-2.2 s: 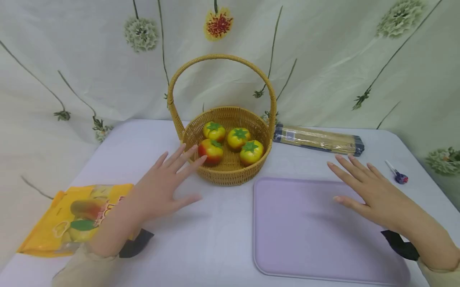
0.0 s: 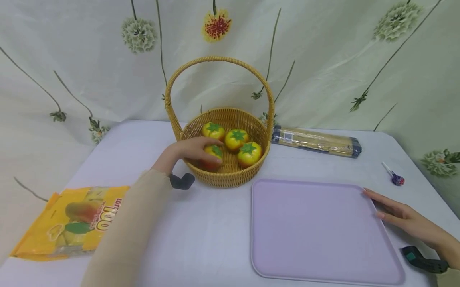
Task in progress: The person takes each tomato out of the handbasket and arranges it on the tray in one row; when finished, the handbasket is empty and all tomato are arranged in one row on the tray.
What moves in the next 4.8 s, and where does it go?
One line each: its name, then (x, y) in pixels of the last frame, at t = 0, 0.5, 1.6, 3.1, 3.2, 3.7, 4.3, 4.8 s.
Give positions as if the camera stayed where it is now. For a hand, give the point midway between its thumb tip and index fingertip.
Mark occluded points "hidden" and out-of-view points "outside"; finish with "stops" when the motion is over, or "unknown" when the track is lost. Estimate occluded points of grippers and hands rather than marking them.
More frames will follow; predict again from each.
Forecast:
red and yellow tomato: (211, 158) (214, 157) (299, 160) (360, 196) stops
left hand: (213, 154) (217, 155) (300, 155) (357, 193) (357, 192) (338, 154) (245, 112) (219, 122)

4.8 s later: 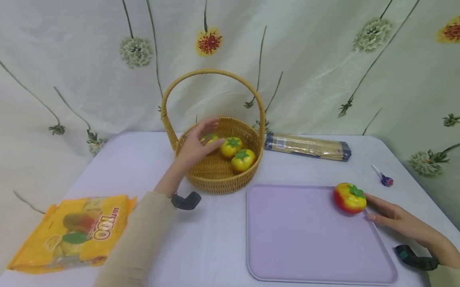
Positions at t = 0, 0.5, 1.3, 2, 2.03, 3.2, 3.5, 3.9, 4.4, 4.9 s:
red and yellow tomato: (243, 160) (243, 160) (243, 160) (244, 159) (244, 159) (242, 159) (242, 152) (278, 158) (315, 189) (321, 196)
left hand: (212, 130) (225, 139) (233, 150) (242, 153) (242, 154) (239, 157) (241, 150) (277, 156) (313, 187) (318, 195)

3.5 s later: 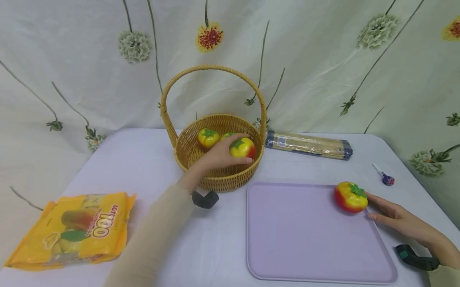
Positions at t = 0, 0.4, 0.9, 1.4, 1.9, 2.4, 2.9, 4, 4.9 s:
red and yellow tomato: (242, 150) (279, 157) (316, 188) (321, 195) stops
left hand: (242, 148) (278, 155) (314, 186) (319, 194) (313, 191) (277, 156) (227, 118) (224, 129) (232, 130)

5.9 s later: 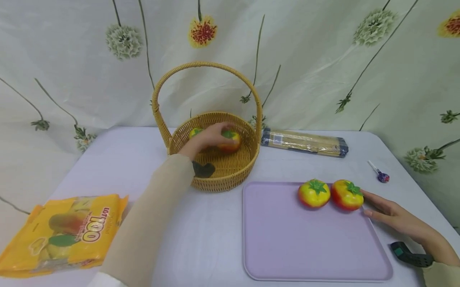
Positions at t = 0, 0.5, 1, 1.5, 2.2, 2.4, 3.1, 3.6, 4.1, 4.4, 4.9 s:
red and yellow tomato: (229, 141) (229, 144) (231, 134) (255, 147) (282, 186) stops
left hand: (227, 135) (225, 142) (228, 133) (253, 146) (279, 185) (278, 187) (278, 188) (266, 186) (235, 144) (201, 115) (188, 111)

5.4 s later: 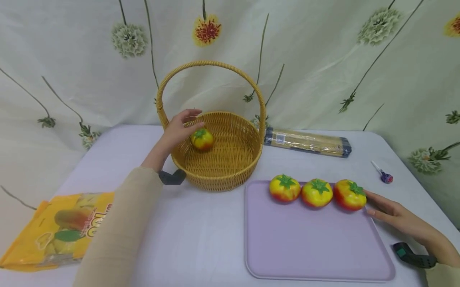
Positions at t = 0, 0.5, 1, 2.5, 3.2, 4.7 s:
red and yellow tomato: (202, 140) (202, 140) (203, 139) (210, 143) (212, 142) hidden
left hand: (194, 118) (195, 123) (197, 127) (204, 141) (207, 140) unknown

